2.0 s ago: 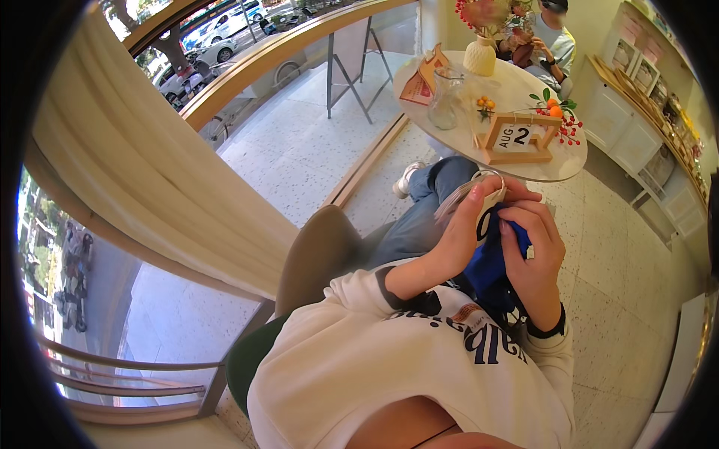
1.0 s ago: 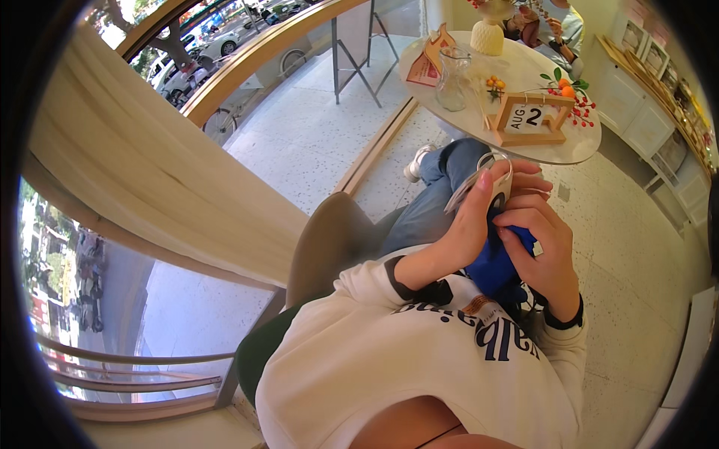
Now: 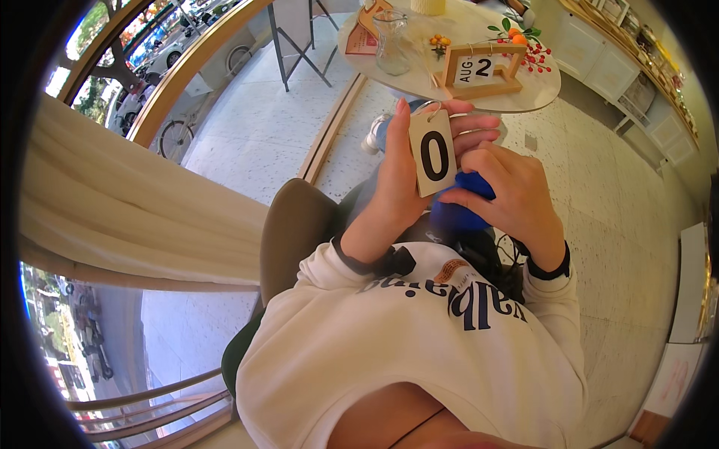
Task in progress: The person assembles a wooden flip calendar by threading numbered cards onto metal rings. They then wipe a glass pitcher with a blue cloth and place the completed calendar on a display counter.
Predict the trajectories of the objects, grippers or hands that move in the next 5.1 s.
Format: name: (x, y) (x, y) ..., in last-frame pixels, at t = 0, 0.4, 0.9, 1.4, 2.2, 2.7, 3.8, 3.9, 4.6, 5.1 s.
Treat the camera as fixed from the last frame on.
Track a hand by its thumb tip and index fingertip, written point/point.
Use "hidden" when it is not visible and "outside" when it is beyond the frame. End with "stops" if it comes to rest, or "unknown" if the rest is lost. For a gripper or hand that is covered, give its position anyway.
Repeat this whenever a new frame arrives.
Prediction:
numbered cards on a metal ring: (433, 152) (437, 154) (448, 159) (462, 187) (452, 162) (438, 145) (431, 158) (425, 157) (418, 155) (428, 156)
blue cloth: (461, 204) (470, 203) (504, 195) (527, 189) (515, 194) (461, 203) (469, 213) (462, 219) (452, 233) (467, 227)
left hand: (394, 96)/(467, 104) (400, 97)/(468, 113) (425, 102)/(489, 127) (473, 144)/(502, 193) (431, 103)/(497, 133) (423, 116)/(473, 117) (441, 149)/(489, 138) (423, 143)/(483, 133) (416, 133)/(473, 126) (443, 140)/(486, 141)
right hand: (450, 200)/(468, 172) (451, 196)/(479, 167) (512, 147)/(518, 135) (536, 116)/(534, 123) (550, 144)/(553, 137) (450, 181)/(453, 167) (464, 181)/(475, 167) (457, 191)/(463, 177) (450, 202)/(448, 187) (461, 192)/(464, 179)

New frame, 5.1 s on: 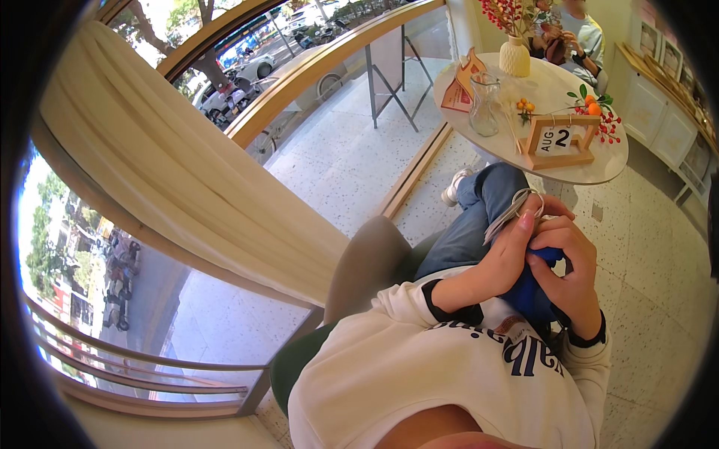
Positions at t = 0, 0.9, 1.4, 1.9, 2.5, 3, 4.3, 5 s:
numbered cards on a metal ring: (511, 220) (504, 222) (505, 219) (513, 219) (514, 222) (511, 220) (514, 222) (528, 222)
blue cloth: (531, 285) (516, 292) (528, 273) (527, 277) (519, 289) (528, 282) hidden (563, 266)
left hand: (527, 209)/(559, 212) (481, 190)/(541, 194) (501, 206)/(548, 194) (528, 208)/(560, 209) (496, 191)/(549, 205) (527, 212)/(555, 212) (490, 167)/(544, 188) (485, 226)/(492, 194)
right hand: (532, 254)/(537, 243) (510, 273)/(511, 259) (533, 241)/(538, 228) (533, 249)/(536, 239) (516, 266)/(517, 254) (529, 247)/(534, 237) (518, 259)/(521, 234) (573, 211)/(575, 206)

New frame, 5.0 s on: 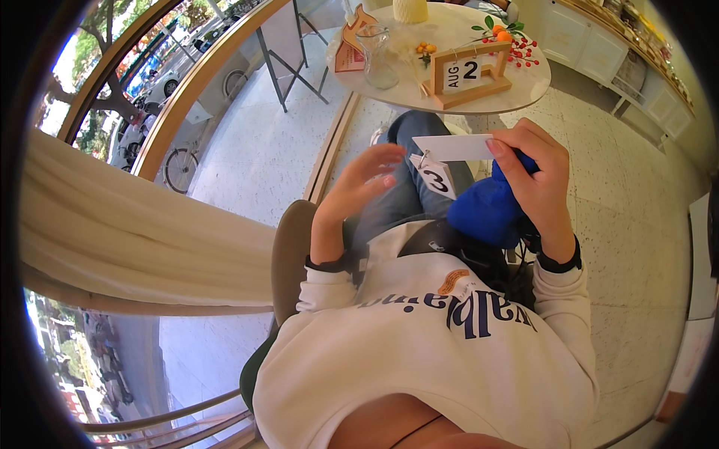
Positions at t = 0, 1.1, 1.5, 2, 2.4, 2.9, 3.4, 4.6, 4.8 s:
numbered cards on a metal ring: (438, 168) (429, 162) (423, 152) (448, 193) (449, 198) (438, 201) (447, 202) (454, 188) (457, 191)
blue cloth: (493, 205) (492, 211) (473, 218) (481, 226) stops
left hand: (397, 183)/(401, 147) (419, 143)/(467, 154) (404, 143)/(450, 122) (460, 227)/(464, 171) (458, 226)/(460, 174) (451, 227)/(461, 183) (458, 233)/(468, 160) (470, 210)/(470, 158) (477, 209)/(471, 170)
right hand: (489, 144)/(490, 138) (501, 159)/(499, 145) (456, 192)/(451, 171) (467, 174)/(478, 178) (457, 175)/(467, 164) (458, 180)/(471, 183) (459, 177)/(472, 181) (467, 167)/(479, 173) (468, 166)/(480, 171)

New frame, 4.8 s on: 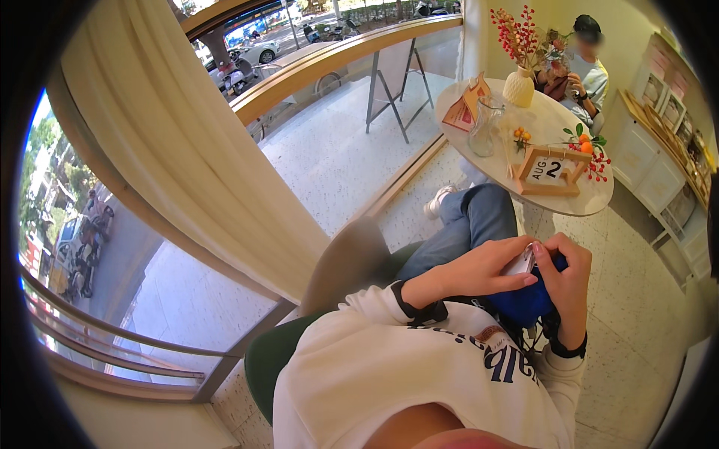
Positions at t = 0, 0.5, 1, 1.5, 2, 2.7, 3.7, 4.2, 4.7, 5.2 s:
numbered cards on a metal ring: (521, 263) (513, 262) (509, 254) (509, 252) (506, 242) (499, 235) (505, 242) (512, 254) (511, 260) (503, 251)
blue cloth: (527, 295) (525, 287) (517, 269) (516, 279) (502, 290) (495, 292) (504, 287) (523, 272) (521, 274) (512, 279)
left hand: (533, 282)/(536, 250) (524, 226)/(537, 240) (504, 216)/(529, 222) (517, 233)/(524, 218) (505, 221)/(518, 216) (479, 206)/(508, 204) (492, 214)/(515, 213) (510, 227)/(526, 218) (517, 234)/(533, 219) (501, 221)/(520, 213)
right hand: (537, 246)/(543, 253) (552, 233)/(559, 231) (519, 242)/(526, 228) (524, 249)/(531, 234) (514, 258)/(513, 248) (506, 280)/(499, 270) (519, 264)/(517, 253) (534, 245)/(537, 232) (531, 247)/(534, 234) (519, 259)/(520, 244)

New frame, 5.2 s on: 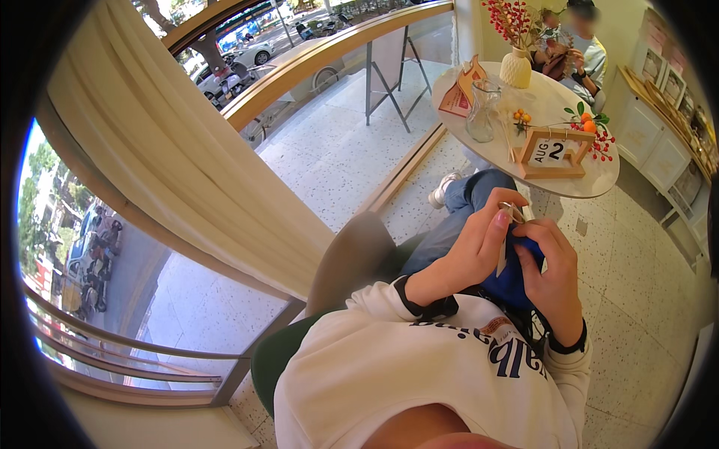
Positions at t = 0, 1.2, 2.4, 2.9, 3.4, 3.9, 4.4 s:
numbered cards on a metal ring: (504, 241) (492, 229) (507, 244) (500, 236) (511, 255) (497, 230) (502, 237)
blue cloth: (516, 269) (500, 276) (521, 268) (518, 259) (523, 273) (502, 284) (520, 272)
left hand: (500, 210)/(521, 200) (468, 186)/(505, 197) (503, 208)/(523, 207) (494, 192)/(520, 195) (516, 224)/(538, 224) (474, 185)/(510, 196) (486, 189)/(520, 208)
right hand: (522, 248)/(522, 233) (512, 252)/(510, 240) (530, 235)/(533, 223) (518, 241)/(526, 227) (524, 252)/(528, 244) (512, 283)/(510, 274) (495, 280)/(520, 260)

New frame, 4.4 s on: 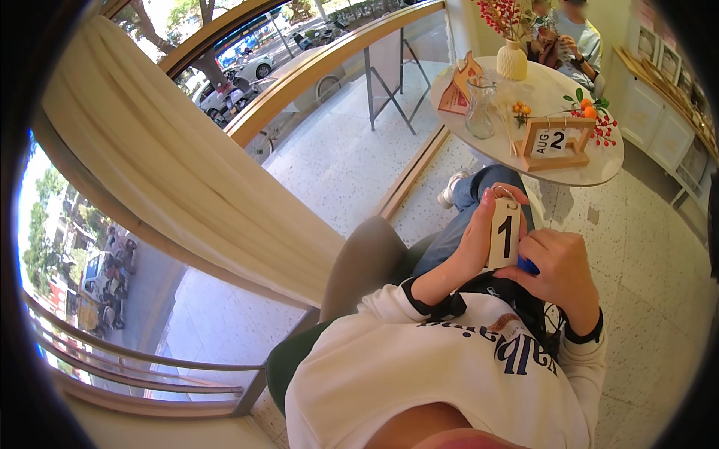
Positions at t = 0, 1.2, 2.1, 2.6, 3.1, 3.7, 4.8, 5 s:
numbered cards on a metal ring: (504, 232) (515, 237) (497, 245) (520, 245) (506, 237) (507, 234) (500, 222) (503, 233)
blue cloth: (526, 266) (555, 267) (554, 249) (536, 257) (524, 263) (521, 265) (503, 275) (516, 265)
left hand: (485, 185)/(521, 202) (502, 184)/(530, 204) (502, 196)/(535, 225) (525, 222)/(539, 212) (501, 206)/(524, 201) (502, 212)/(526, 203) (485, 197)/(518, 204) (500, 200)/(529, 210)
right hand: (501, 276)/(525, 254) (552, 232)/(564, 227) (551, 190)/(556, 191) (534, 224)/(547, 217) (521, 242)/(524, 228) (519, 243)/(521, 232) (513, 261)/(509, 253) (519, 244)/(519, 235)

